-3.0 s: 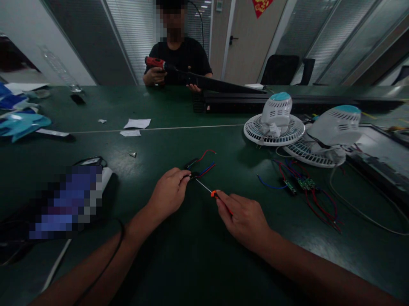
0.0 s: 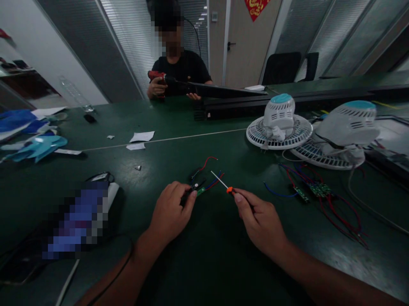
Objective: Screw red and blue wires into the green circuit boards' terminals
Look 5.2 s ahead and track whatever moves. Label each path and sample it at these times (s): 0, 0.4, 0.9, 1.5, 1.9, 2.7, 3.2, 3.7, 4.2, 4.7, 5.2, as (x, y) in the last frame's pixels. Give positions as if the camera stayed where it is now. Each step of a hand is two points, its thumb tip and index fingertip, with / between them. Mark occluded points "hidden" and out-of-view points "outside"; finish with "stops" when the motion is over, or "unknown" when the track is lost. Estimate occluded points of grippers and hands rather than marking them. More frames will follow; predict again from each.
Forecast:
orange and black screwdriver: (230, 190) (229, 190) (230, 188) (230, 187) (243, 179) (270, 199) (236, 210) (232, 243) (232, 242) (234, 245) (237, 238)
small circuit board with red and blue wires: (301, 194) (301, 194) (301, 194) (301, 194) (301, 194) (246, 199) (202, 208) (190, 216) (192, 217) stops
left hand: (193, 193)/(192, 194) (195, 197)/(194, 195) (190, 189)/(190, 182) (225, 239)/(235, 237) (226, 232)/(222, 224) (218, 224)/(222, 216) (202, 205)/(205, 210) (187, 196)/(203, 211) (192, 197)/(199, 216) (194, 199)/(198, 213) (199, 201)/(197, 211)
right hand: (230, 200)/(229, 195) (231, 197)/(231, 193) (233, 196)/(232, 191) (232, 195)/(231, 187) (246, 189)/(245, 180) (245, 204)/(245, 200) (226, 232)/(223, 218) (243, 262)/(233, 232) (250, 259)/(233, 242) (246, 258)/(231, 253) (253, 231)/(239, 234)

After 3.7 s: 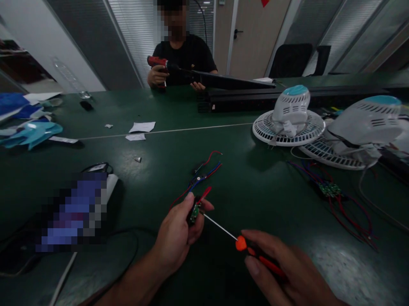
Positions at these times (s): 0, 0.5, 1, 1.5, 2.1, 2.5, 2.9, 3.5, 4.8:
orange and black screwdriver: (241, 243) (242, 242) (242, 244) (246, 237) (251, 244) (252, 243) (251, 240) (258, 245) (258, 249)
small circuit board with red and blue wires: (195, 212) (198, 213) (199, 215) (201, 215) (206, 219) (205, 220) (206, 219) (210, 227) (207, 223)
left hand: (192, 191)/(209, 207) (198, 192)/(205, 212) (199, 194)/(203, 209) (206, 197)/(202, 207) (210, 202)/(206, 213) (212, 202)/(206, 215) (212, 202)/(205, 215) (213, 208)/(212, 228) (209, 204)/(209, 221)
right hand: (252, 263)/(243, 232) (261, 261)/(243, 243) (255, 259)/(239, 253) (265, 231)/(248, 234) (266, 237)/(252, 237) (262, 244)/(261, 269) (270, 250)/(254, 253) (264, 239)/(257, 265) (282, 270)/(257, 241)

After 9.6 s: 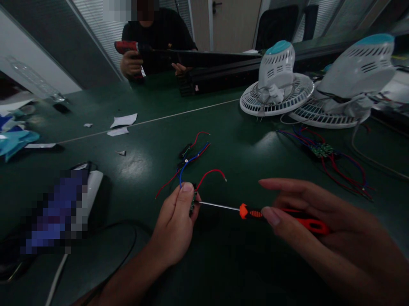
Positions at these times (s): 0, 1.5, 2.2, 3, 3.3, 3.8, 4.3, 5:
right hand: (266, 209)/(257, 189) (268, 217)/(263, 194) (269, 211)/(257, 191) (272, 215)/(264, 190) (271, 217)/(263, 193) (277, 216)/(255, 190) (275, 214)/(258, 193) (274, 218)/(266, 192)

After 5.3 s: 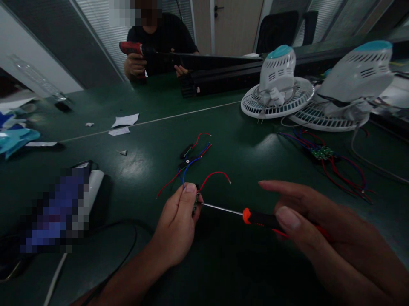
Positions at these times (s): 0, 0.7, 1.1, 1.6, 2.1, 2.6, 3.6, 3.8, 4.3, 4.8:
right hand: (278, 213)/(260, 193) (273, 214)/(266, 185) (273, 221)/(269, 189) (276, 212)/(260, 192) (271, 213)/(263, 187) (271, 220)/(266, 188) (274, 218)/(267, 189) (272, 218)/(266, 189) (278, 215)/(264, 190) (273, 217)/(266, 186)

